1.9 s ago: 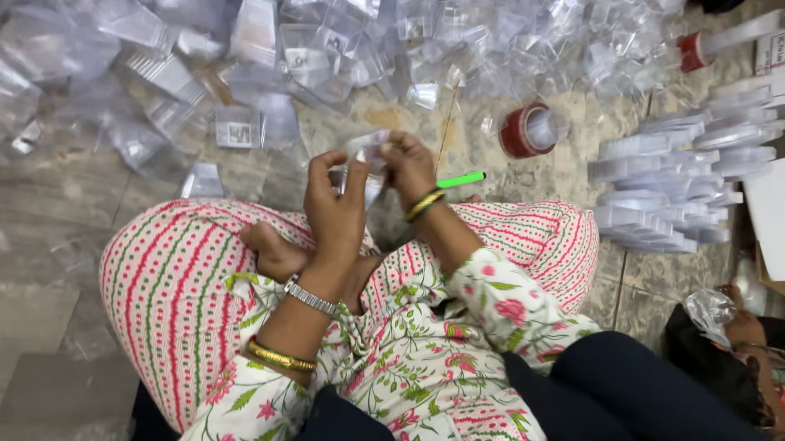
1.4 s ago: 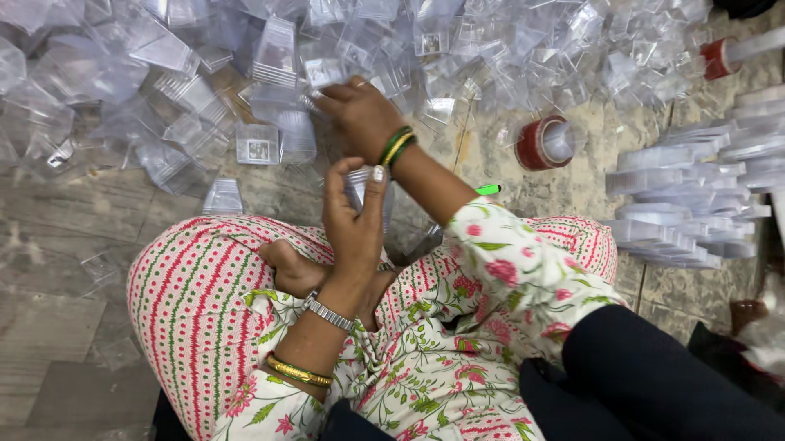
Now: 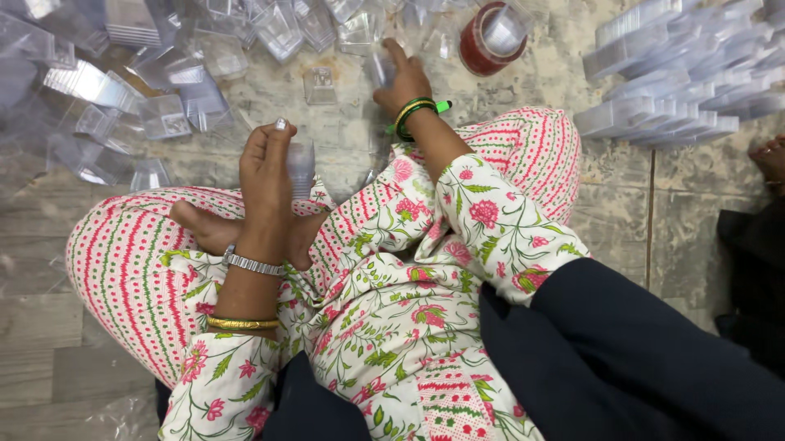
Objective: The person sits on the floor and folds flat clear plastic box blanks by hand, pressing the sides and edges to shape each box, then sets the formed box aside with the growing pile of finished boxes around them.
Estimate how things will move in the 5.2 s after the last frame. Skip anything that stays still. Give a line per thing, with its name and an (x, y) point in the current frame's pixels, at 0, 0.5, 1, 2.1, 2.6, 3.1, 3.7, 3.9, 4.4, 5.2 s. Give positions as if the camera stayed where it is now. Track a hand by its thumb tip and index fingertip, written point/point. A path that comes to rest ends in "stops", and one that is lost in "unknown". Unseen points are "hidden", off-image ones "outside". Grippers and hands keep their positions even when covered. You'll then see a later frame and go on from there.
stack of clear plastic containers: (298, 169) (319, 167) (313, 160) (341, 139) (348, 126) (343, 137) (340, 142) (338, 143) stops
second stack of clear plastic containers: (384, 66) (366, 99) (357, 107) hidden hidden hidden hidden hidden hidden hidden
left hand: (280, 128)/(291, 130) (338, 153)/(328, 123) (343, 157)/(327, 126) (359, 171)/(330, 108) (350, 158)/(326, 114) (352, 161)/(335, 108) (345, 149)/(320, 129) (344, 153)/(330, 108) (343, 155)/(336, 112) (338, 149)/(324, 126)
right hand: (377, 92)/(385, 36) (382, 118)/(381, 58) (379, 134)/(380, 67) (374, 122)/(360, 92) (380, 99)/(363, 95) (369, 119)/(363, 98) (369, 122)/(359, 99) (367, 126)/(356, 100) (369, 123)/(354, 105) (372, 119)/(350, 108)

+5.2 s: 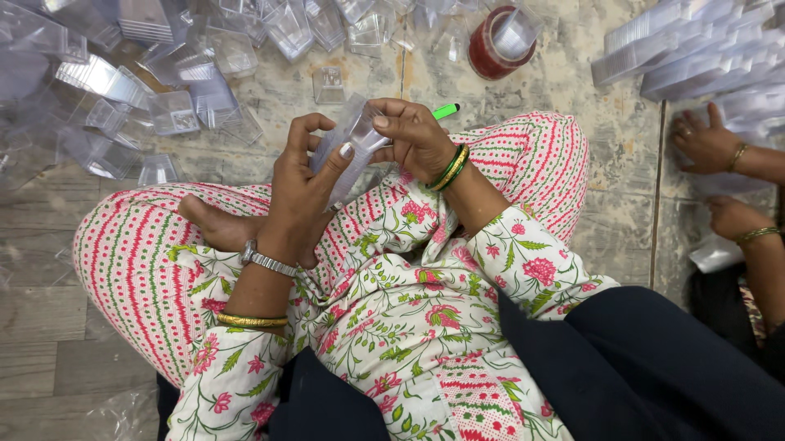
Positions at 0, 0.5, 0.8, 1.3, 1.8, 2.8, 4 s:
stack of clear plastic containers: (343, 147) (345, 150) (347, 150) (346, 146) (323, 157) (302, 155) (339, 157)
left hand: (348, 148)/(334, 125) (353, 151)/(337, 128) (353, 153)/(344, 109) (348, 154)/(340, 115) (320, 150)/(295, 108) (288, 131)/(278, 105) (317, 134)/(327, 111)
right hand: (382, 119)/(359, 108) (385, 126)/(359, 112) (384, 129)/(357, 111) (385, 117)/(362, 108) (360, 126)/(372, 91) (366, 127)/(361, 115) (380, 122)/(369, 114)

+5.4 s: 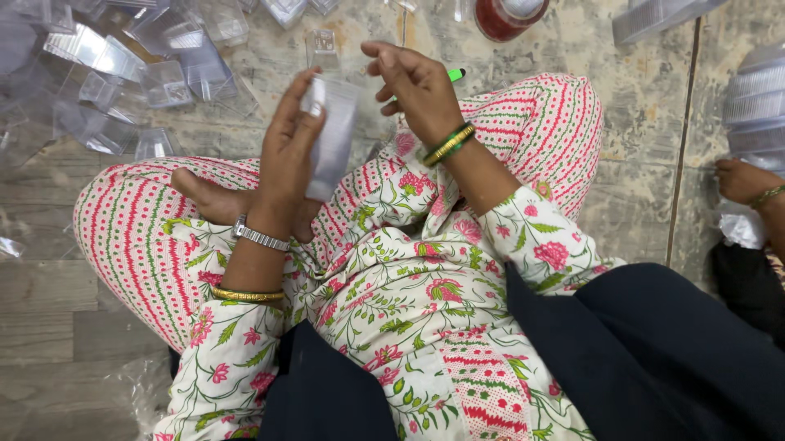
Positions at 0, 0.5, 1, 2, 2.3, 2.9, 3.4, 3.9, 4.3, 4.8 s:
stack of clear plastic containers: (329, 135) (352, 109) (386, 106) (351, 119) (357, 126) (362, 131) (365, 132) (364, 132) (367, 126) (317, 136)
left hand: (320, 110)/(314, 68) (273, 94)/(289, 58) (230, 94)/(269, 74) (357, 145)/(326, 82) (365, 155)/(338, 77) (364, 163)/(353, 95) (367, 162)/(356, 99) (366, 161)/(355, 101) (365, 161)/(355, 99) (316, 138)/(302, 75)
right hand: (380, 58)/(365, 48) (375, 86)/(367, 40) (406, 70)/(364, 35) (395, 81)/(372, 56) (395, 101)/(366, 72) (397, 113)/(365, 82) (403, 115)/(372, 80) (399, 120)/(371, 78) (409, 99)/(384, 57) unknown

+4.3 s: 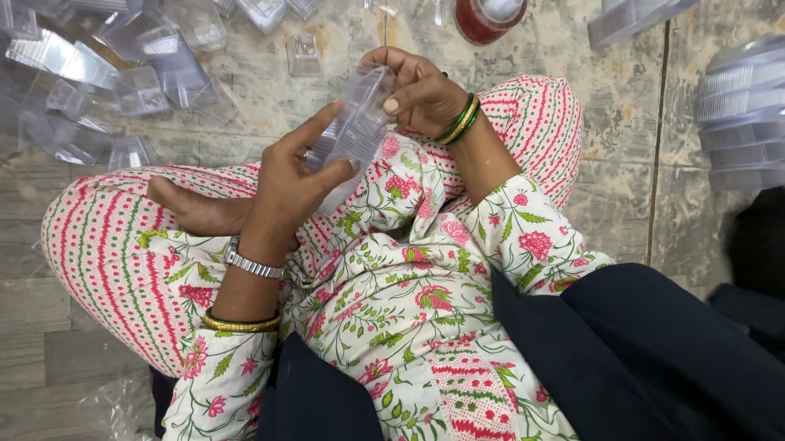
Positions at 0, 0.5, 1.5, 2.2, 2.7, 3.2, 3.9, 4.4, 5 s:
stack of clear plastic containers: (351, 132) (300, 143) (308, 139) (321, 153) (306, 145) (317, 144) (345, 90) (328, 117) (314, 93)
green utility cutter: (437, 79) (437, 79) (437, 79) (437, 79) (437, 79) (437, 79) (437, 79) (437, 79) (394, 94)
single clear plastic container: hidden hidden (422, 15) (352, 75) (321, 103) hidden hidden hidden hidden
left hand: (350, 168)/(338, 105) (299, 145)/(283, 82) (286, 118)/(288, 79) (286, 115)/(322, 106) (269, 106)/(299, 76) (276, 143)/(299, 90) (265, 131)/(270, 77) (324, 112)/(260, 53) (340, 113)/(304, 85)

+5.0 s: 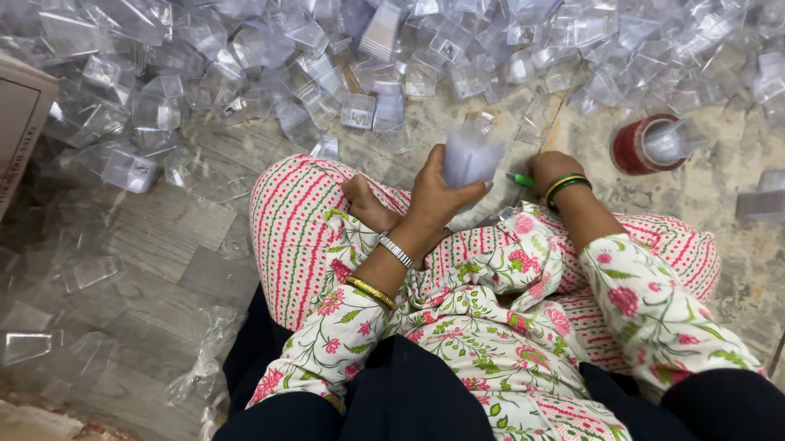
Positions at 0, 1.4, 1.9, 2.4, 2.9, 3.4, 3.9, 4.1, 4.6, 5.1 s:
stack of clear plastic containers: (471, 159) (472, 168) (491, 183) (493, 185) (528, 192) (536, 200) (685, 150) outside outside outside
green utility cutter: (524, 181) (498, 190) (521, 151) (529, 175) stops
left hand: (485, 182)/(464, 150) (444, 186)/(451, 139) (453, 197)/(469, 156) (458, 194)/(449, 146) (458, 185)/(432, 127) (450, 168)/(449, 143) (427, 160)/(420, 140) (415, 158)/(402, 140) (420, 160)/(408, 144) (313, 59)/(264, 59)
right hand: (535, 190)/(537, 179) (487, 194)/(478, 179) (509, 159)/(514, 145) (480, 218)/(505, 161) (484, 208)/(544, 136) (503, 225)/(548, 136) (670, 191)/(675, 181) outside outside (751, 177)/(735, 172)

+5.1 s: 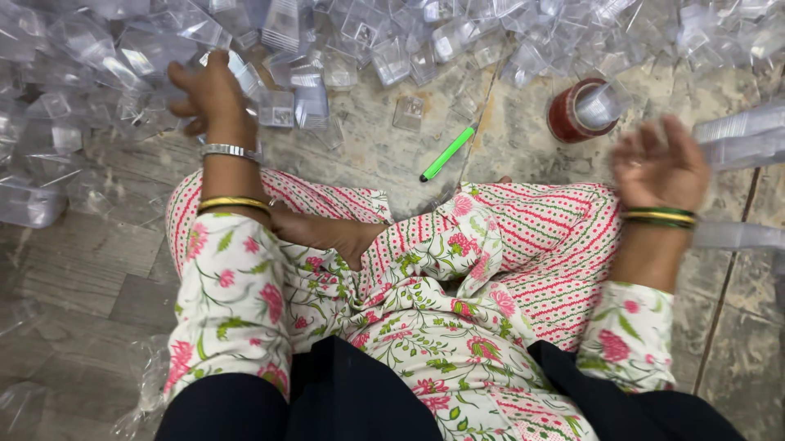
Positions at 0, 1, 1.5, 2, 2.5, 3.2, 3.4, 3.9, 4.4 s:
short stack of clear plastic containers: hidden (415, 159) (424, 163) (417, 180) stops
left hand: (228, 53)/(174, 58) (370, 145)/(370, 134) (405, 193)/(394, 134) (412, 199)/(413, 159) (412, 199)/(412, 161) (400, 171)/(398, 163) (395, 164)/(398, 163) (413, 194)/(407, 159) (418, 193)/(420, 157)
right hand: (681, 133)/(667, 129) (452, 168)/(439, 146) (442, 155)/(433, 154) (450, 161)/(444, 159) (435, 176)/(432, 167) (445, 171)/(437, 162) (446, 170)/(438, 161) (441, 176)/(431, 167) (438, 180)/(426, 172)

